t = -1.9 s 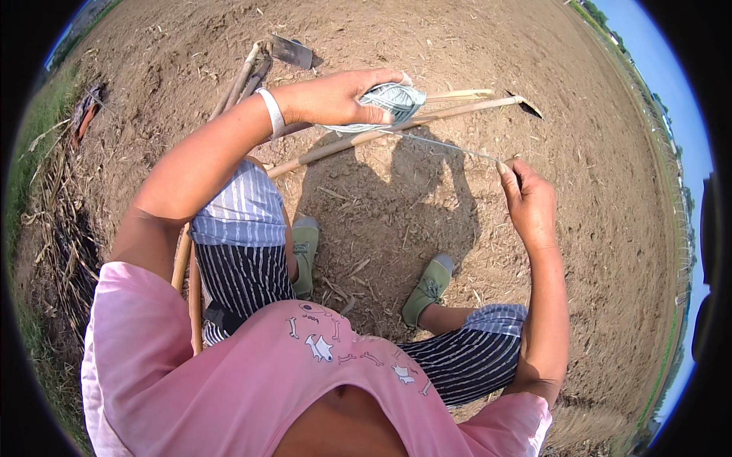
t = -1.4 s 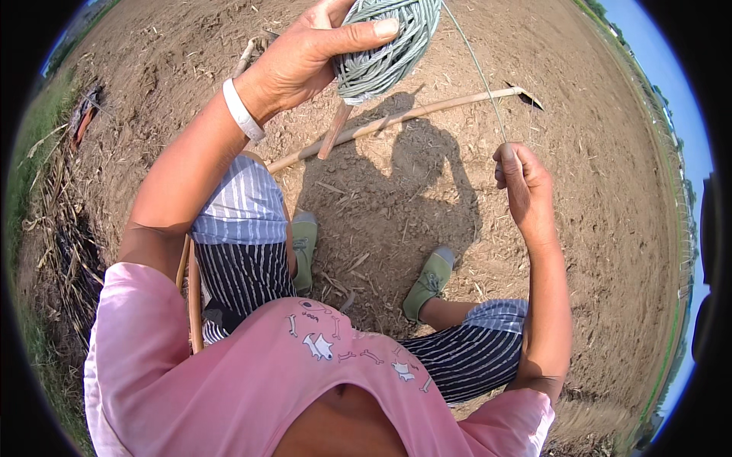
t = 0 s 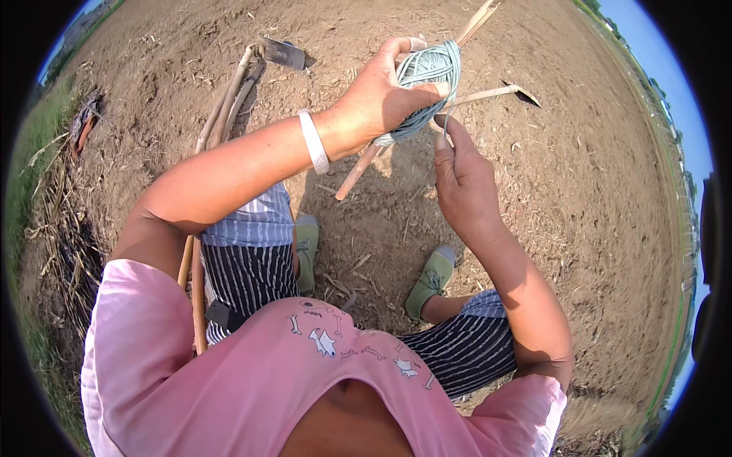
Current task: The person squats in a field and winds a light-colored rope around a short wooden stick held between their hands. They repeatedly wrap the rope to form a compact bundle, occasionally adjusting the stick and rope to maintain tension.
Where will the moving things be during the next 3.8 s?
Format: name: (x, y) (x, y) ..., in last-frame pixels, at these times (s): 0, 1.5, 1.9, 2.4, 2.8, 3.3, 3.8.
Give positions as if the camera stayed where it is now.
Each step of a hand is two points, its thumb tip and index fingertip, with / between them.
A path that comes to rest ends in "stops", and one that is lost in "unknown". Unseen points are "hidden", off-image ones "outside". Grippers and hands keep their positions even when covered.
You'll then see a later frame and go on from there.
pale green rope wound on a short wooden stick: (423, 86) (388, 70) (380, 32) (380, 125) (406, 76) (374, 44) (404, 177)
left hand: (447, 94)/(425, 50) (404, 86)/(393, 38) (385, 18)/(380, 10) (362, 140)/(393, 102) (407, 93)/(417, 43) (365, 17)/(377, 2) (373, 186)/(432, 132)
right hand: (436, 141)/(440, 128) (513, 150)/(513, 166) (382, 195)/(383, 197) (478, 161)/(487, 163) (484, 148)/(478, 166) (441, 162)/(442, 165) (500, 159)/(505, 167)

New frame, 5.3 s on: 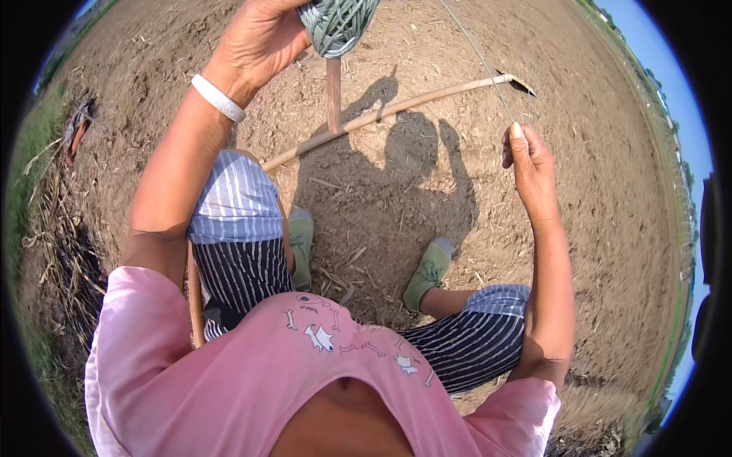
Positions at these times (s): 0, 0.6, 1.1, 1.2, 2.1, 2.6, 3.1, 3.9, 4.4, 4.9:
pale green rope wound on a short wooden stick: (337, 22) (387, 44) (425, 132) (432, 78) (449, 119) (420, 141) (328, 28) (390, 168) (358, 12) (360, 96)
left hand: outside (376, 27)/(395, 11) (405, 152)/(443, 90) (435, 98)/(437, 38) (437, 95)/(437, 81) (445, 142)/(439, 108) (329, 5)/(335, 6) (361, 172)/(414, 157) outside (359, 113)/(382, 71)
right hand: (508, 129)/(501, 147) (458, 145)/(460, 152) (496, 132)/(488, 140) (482, 126)/(471, 130) (450, 152)/(442, 140) (443, 172)/(443, 163) (439, 173)/(442, 177) (487, 151)/(496, 156) (455, 155)/(448, 168) (482, 162)/(491, 166)

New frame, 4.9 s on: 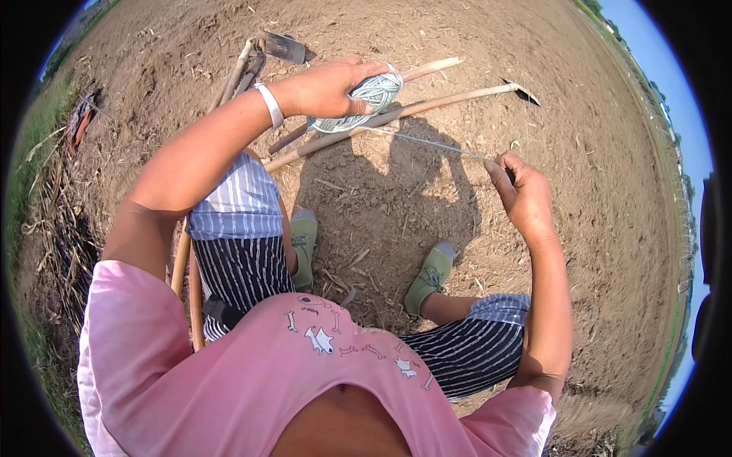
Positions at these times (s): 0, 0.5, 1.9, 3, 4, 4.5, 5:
pale green rope wound on a short wooden stick: (368, 96) (433, 78) (397, 17) (396, 42) (419, 197) (397, 16) (395, 165)
left hand: (367, 113)/(391, 71) (439, 99)/(443, 34) (385, 1)/outside (403, 41)/outside (402, 210)/(463, 163) outside (381, 178)/(421, 144)
right hand: (489, 167)/(497, 171) (504, 156)/(502, 169) (456, 165)/(452, 162) (489, 171)/(486, 179) (520, 176)/(522, 188) (437, 187)/(428, 180) (489, 180)/(502, 177)

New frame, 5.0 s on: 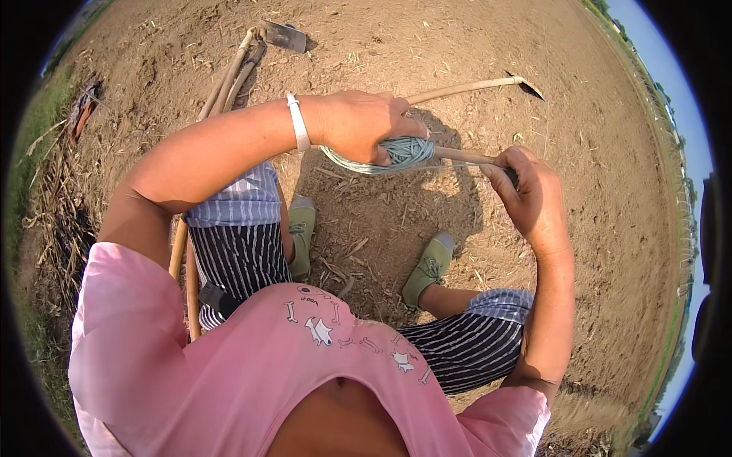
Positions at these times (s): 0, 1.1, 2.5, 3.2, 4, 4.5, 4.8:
pale green rope wound on a short wooden stick: (395, 153) (477, 141) (397, 10) (430, 181) (408, 58) (425, 206) (420, 63)
left hand: (380, 166)/(422, 133) (469, 126)/(473, 86) outside (393, 182)/(449, 145) (405, 34)/(408, 22) (386, 198)/(441, 176) (414, 50)/(424, 4)
right hand: (489, 170)/(503, 168) (494, 141)/(473, 154) (401, 186)/(403, 182) (522, 146)/(523, 163) (472, 162)/(472, 168) (505, 168)/(519, 175) (525, 154)/(519, 170)

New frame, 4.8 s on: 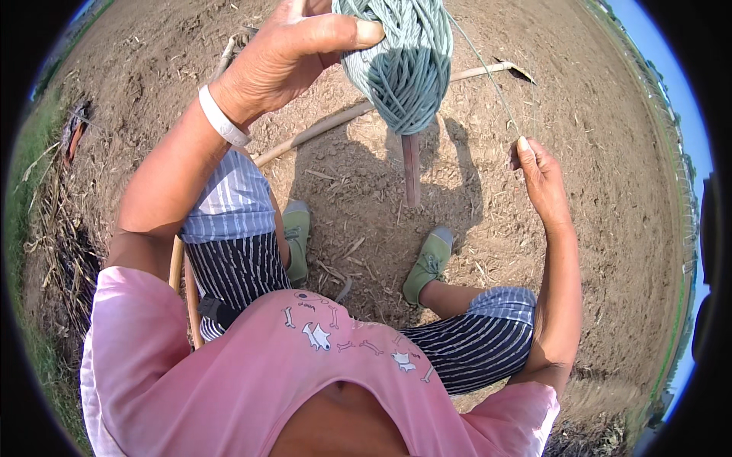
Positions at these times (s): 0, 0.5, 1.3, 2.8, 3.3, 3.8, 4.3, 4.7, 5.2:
pale green rope wound on a short wooden stick: (397, 57) (386, 8) (423, 74) (364, 6) (363, 82) (439, 174) (374, 6) (374, 123) (434, 150)
left hand: (385, 45)/outside outside (408, 99)/(412, 47) outside (357, 95)/(357, 58) (403, 190)/(441, 136) outside (365, 128)/(375, 92) (406, 167)/(428, 115)
right hand: (516, 142)/(511, 158) (416, 169)/(417, 177) (518, 144)/(515, 161) (468, 147)/(456, 156) (490, 163)/(498, 171) (495, 151)/(495, 167) (438, 163)/(431, 159) (488, 164)/(500, 164) (530, 142)/(525, 153)

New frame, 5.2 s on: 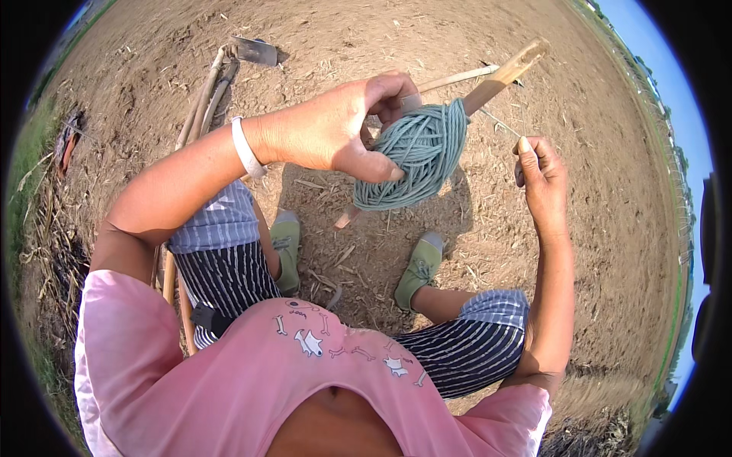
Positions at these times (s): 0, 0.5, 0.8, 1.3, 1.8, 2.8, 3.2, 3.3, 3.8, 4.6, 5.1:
pale green rope wound on a short wooden stick: (416, 154) (410, 102) (441, 105) (455, 111) (458, 103) (393, 51) (382, 158) (394, 188) outside (377, 180) (346, 1)
left hand: (387, 172)/(407, 119) (430, 87)/(397, 75) (425, 97)/(425, 70) (443, 94)/(425, 63) (455, 131)/(461, 76) outside/(403, 23) (357, 178)/(387, 139) (358, 193)/(406, 158) outside (328, 183)/(382, 151) (294, 13)/outside
right hand: (515, 141)/(510, 152) (412, 143)/(442, 119) (446, 142)/(450, 122) (486, 140)/(473, 124) (469, 137)/(465, 129) (432, 149)/(433, 166) (463, 161)/(474, 161) (463, 171)/(474, 170) (454, 135)/(446, 150) (453, 155)/(465, 153) (432, 134)/(425, 131)

